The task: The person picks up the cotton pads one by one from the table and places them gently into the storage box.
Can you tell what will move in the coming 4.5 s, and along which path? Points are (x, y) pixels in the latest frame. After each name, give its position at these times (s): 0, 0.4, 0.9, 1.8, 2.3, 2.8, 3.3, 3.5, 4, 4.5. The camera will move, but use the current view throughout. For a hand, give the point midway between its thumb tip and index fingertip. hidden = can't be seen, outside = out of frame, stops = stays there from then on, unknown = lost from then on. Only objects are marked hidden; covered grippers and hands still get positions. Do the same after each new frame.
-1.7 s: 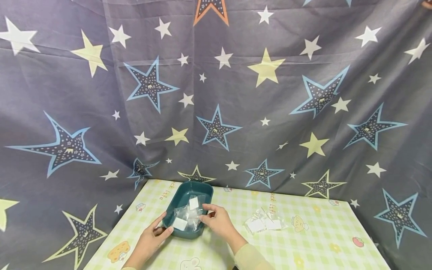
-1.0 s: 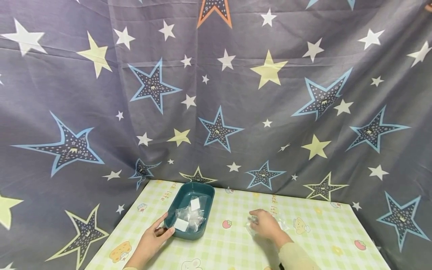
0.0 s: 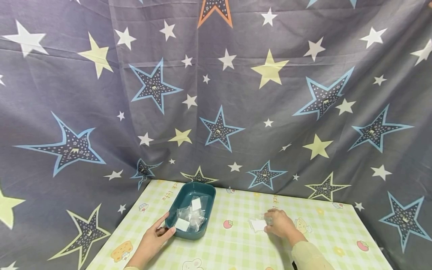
cotton pad in clear wrapper: (259, 224) (258, 225) (257, 225) (249, 222) (240, 214) (235, 204) (231, 201) (224, 200) (212, 200) (200, 204)
right hand: (259, 220) (259, 220) (256, 222) (248, 216) (238, 209) (228, 203) (221, 200) (219, 200) (209, 200) (197, 204)

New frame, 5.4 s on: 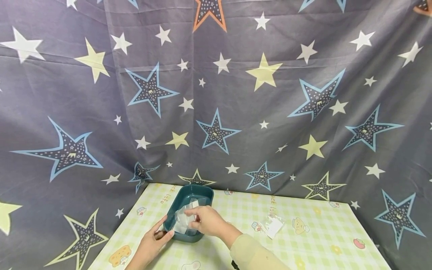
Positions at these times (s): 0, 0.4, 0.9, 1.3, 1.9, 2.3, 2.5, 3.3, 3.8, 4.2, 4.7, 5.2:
right hand: (181, 217) (182, 218) (186, 218) (190, 216) (190, 216) (192, 213) (193, 213) (193, 214) (194, 214) (198, 214) (228, 227) (268, 226)

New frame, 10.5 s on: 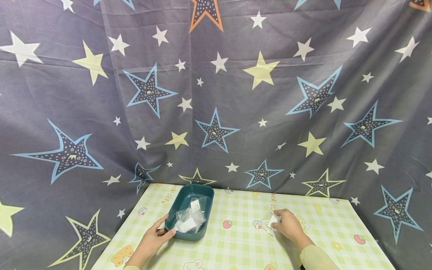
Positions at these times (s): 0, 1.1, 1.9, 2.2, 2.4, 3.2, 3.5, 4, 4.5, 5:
cotton pad in clear wrapper: (271, 222) (270, 221) (266, 219) (263, 217) (261, 215) (250, 208) (244, 206) (235, 206) (227, 207) (218, 207)
right hand: (267, 217) (266, 214) (262, 212) (259, 209) (257, 208) (246, 201) (240, 199) (232, 200) (224, 200) (216, 201)

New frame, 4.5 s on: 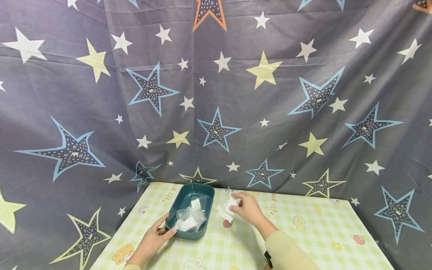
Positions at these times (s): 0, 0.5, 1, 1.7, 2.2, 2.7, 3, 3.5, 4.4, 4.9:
cotton pad in clear wrapper: (228, 206) (219, 207) (211, 208) (205, 208) (203, 209) (201, 211) (201, 212) (199, 214) stops
right hand: (225, 200) (217, 200) (208, 201) (202, 202) (200, 202) (198, 203) (198, 204) (197, 206) (196, 211) (196, 212)

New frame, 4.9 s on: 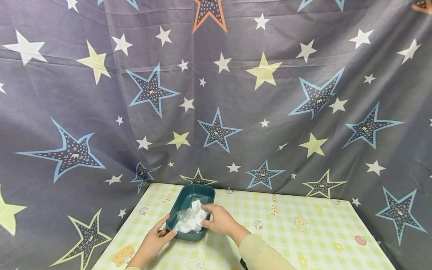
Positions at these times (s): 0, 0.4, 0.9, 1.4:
right hand: (196, 213) (199, 214) (221, 219) unknown

